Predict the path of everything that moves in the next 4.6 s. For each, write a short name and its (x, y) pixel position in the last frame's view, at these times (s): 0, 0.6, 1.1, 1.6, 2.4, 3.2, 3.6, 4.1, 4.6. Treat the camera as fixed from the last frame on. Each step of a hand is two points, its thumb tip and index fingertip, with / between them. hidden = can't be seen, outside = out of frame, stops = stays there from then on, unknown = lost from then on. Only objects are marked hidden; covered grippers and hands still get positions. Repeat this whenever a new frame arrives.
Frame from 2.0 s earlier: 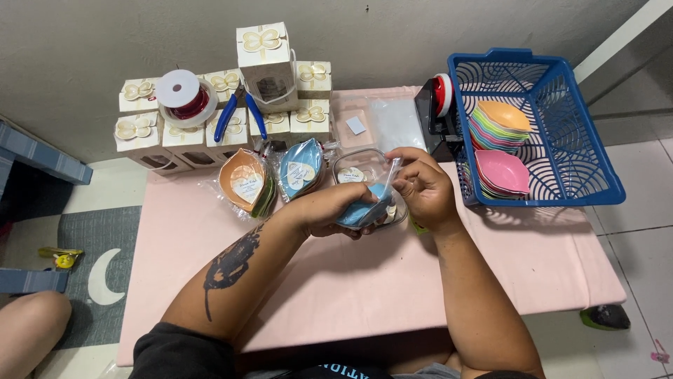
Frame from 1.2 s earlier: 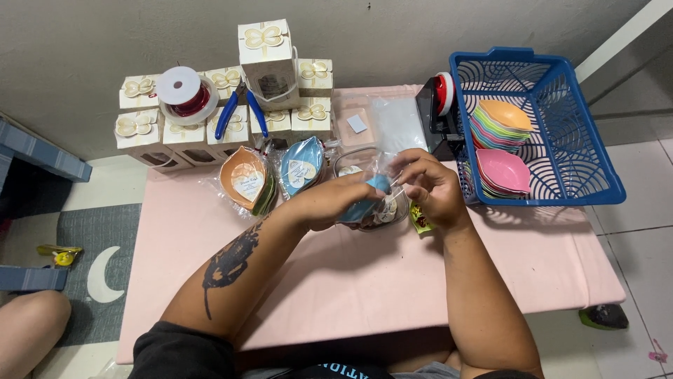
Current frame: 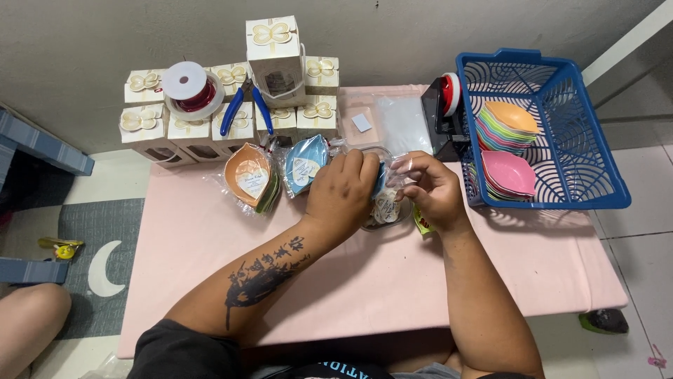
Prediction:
blue leaf-shaped dishes in a clear plastic bag: (377, 179) (379, 182) (378, 184) (373, 178) (374, 181) (377, 185) (377, 187) (370, 200) (365, 203)
left hand: (364, 181)/(368, 162) (372, 195)/(377, 163) (376, 203)/(380, 169) (376, 194)/(374, 159) (368, 197)/(368, 168) (374, 202)/(379, 169) (385, 203)/(379, 167) (390, 196)/(380, 186) (386, 192)/(387, 184)
right hand: (406, 189)/(402, 171) (401, 172)/(408, 176) (406, 177)/(413, 170) (394, 180)/(396, 175) (388, 184)/(396, 171) (392, 183)/(403, 178) (395, 179)/(399, 171) (395, 188)/(398, 187) (409, 183)/(410, 161)

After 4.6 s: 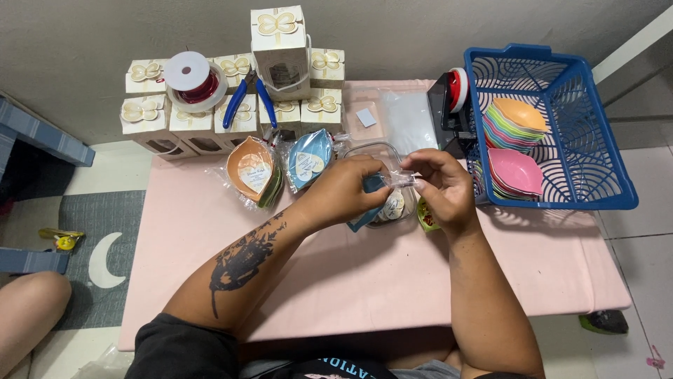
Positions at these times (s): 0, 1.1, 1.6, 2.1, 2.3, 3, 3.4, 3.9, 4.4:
blue leaf-shaped dishes in a clear plastic bag: (369, 200) (369, 201) (368, 201) (365, 201) (366, 203) (361, 213) (358, 219) (355, 222) (363, 207)
left hand: (391, 190)/(392, 181) (389, 196)/(388, 192) (384, 200)/(384, 190) (385, 199)/(383, 188) (385, 200)/(382, 187) (386, 211)/(382, 198) (387, 213)/(386, 203) (391, 213)/(386, 206) (382, 211)/(384, 187)
right hand: (414, 181)/(416, 159) (406, 174)/(400, 173) (391, 185)/(392, 183) (427, 178)/(422, 155) (397, 187)/(398, 182) (392, 192)/(391, 187) (393, 201)/(389, 195) (391, 214)/(393, 202) (389, 196)/(391, 193)

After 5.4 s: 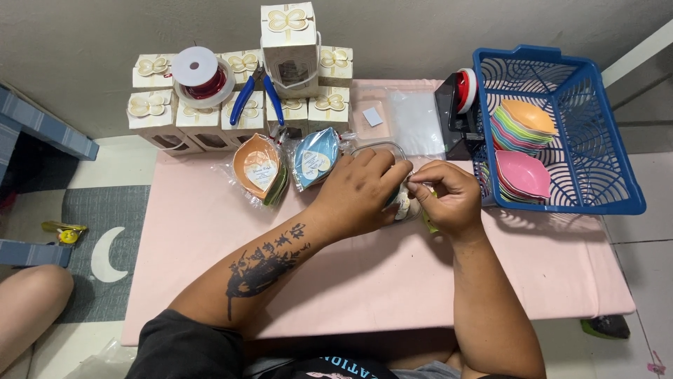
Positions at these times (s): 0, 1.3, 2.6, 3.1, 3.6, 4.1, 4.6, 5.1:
blue leaf-shaped dishes in a clear plastic bag: (387, 196) (379, 194) (382, 190) (385, 187) (389, 186) (397, 182) (400, 184) (398, 172)
left hand: (392, 204)/(402, 173) (388, 196)/(397, 183) (391, 197)/(398, 178) (396, 190)/(403, 168) (395, 178)/(403, 165) (390, 180)/(411, 155) (399, 175)/(417, 162) (394, 162)/(402, 156)
right hand: (407, 183)/(413, 179) (401, 187)/(396, 184) (398, 185)/(398, 183) (406, 178)/(406, 175) (407, 175)/(408, 175) (412, 171)/(412, 166) (412, 171)/(409, 170) (411, 177)/(411, 175)

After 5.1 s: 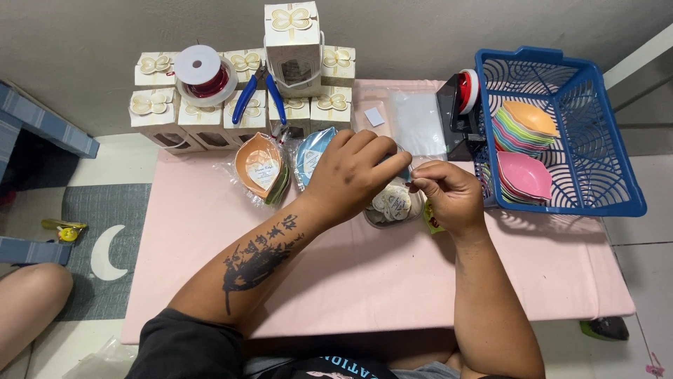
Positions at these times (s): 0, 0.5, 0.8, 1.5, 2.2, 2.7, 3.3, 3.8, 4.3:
blue leaf-shaped dishes in a clear plastic bag: (400, 172) (388, 181) (387, 186) (398, 176) (380, 199) (376, 205) (383, 193) (387, 195) (362, 216)
left hand: (396, 162)/(404, 156) (407, 180)/(411, 158) (401, 206)/(402, 170) (398, 173)/(401, 165) (402, 207)/(400, 174) (399, 199)/(400, 187) (394, 199)/(400, 189) (399, 197)/(404, 192) (396, 195)/(396, 200)
right hand: (413, 177)/(413, 175) (414, 186)/(417, 182) (408, 184)/(412, 182) (417, 167)/(416, 166) (407, 191)/(409, 190) (408, 189)/(407, 183) (404, 189)/(405, 186) (413, 180)/(421, 204) (403, 214)/(405, 177)

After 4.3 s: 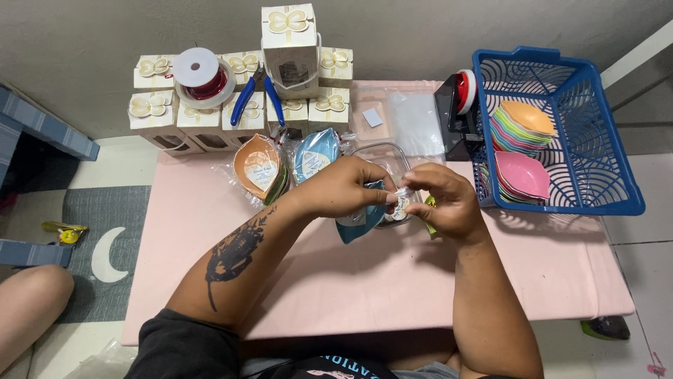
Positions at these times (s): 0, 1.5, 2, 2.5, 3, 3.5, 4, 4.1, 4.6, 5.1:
blue leaf-shaped dishes in a clear plastic bag: (361, 215) (384, 193) (387, 193) (387, 193) (389, 199) stops
small red metallic twist tie: hidden hidden hidden hidden hidden hidden (426, 187) (425, 189) (419, 200) (415, 193)
left hand: (394, 194)/(394, 198) (395, 194)/(397, 193) (395, 192)/(398, 190) (395, 192)/(395, 191) (393, 202)/(398, 198) (393, 202)/(397, 201) (397, 194)/(401, 194) (404, 188)/(409, 187) (416, 202)/(416, 200) (410, 195)/(414, 193)
right hand: (402, 213)/(403, 176) (447, 191)/(444, 191) (441, 202)/(433, 197) (441, 194)/(434, 185) (439, 208)/(434, 206) (437, 202)/(437, 203) (432, 186)/(429, 183) (430, 187)/(428, 192) (421, 192)/(419, 198) (423, 187)/(418, 191)

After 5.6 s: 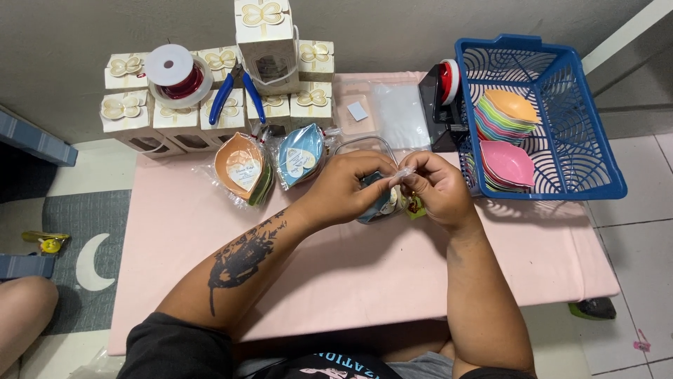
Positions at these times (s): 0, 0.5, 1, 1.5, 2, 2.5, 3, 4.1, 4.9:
blue leaf-shaped dishes in a clear plastic bag: (375, 197) (382, 196) (382, 199) (377, 198) (375, 200) (373, 205) (362, 213) (378, 187) (382, 194)
left hand: (395, 180)/(398, 180) (397, 175)/(403, 170) (400, 174)/(405, 169) (389, 163)/(399, 160) (393, 168)/(393, 158) (397, 179)/(400, 172) (394, 191)/(393, 188) (393, 179)/(395, 170) (390, 173)/(394, 179)
right hand: (404, 174)/(406, 175) (402, 172)/(407, 165) (413, 163)/(413, 165) (405, 167)/(406, 167) (406, 176)/(414, 172) (406, 182)/(424, 163) (397, 194)/(397, 177) (403, 173)/(408, 167) (404, 167)/(408, 168)

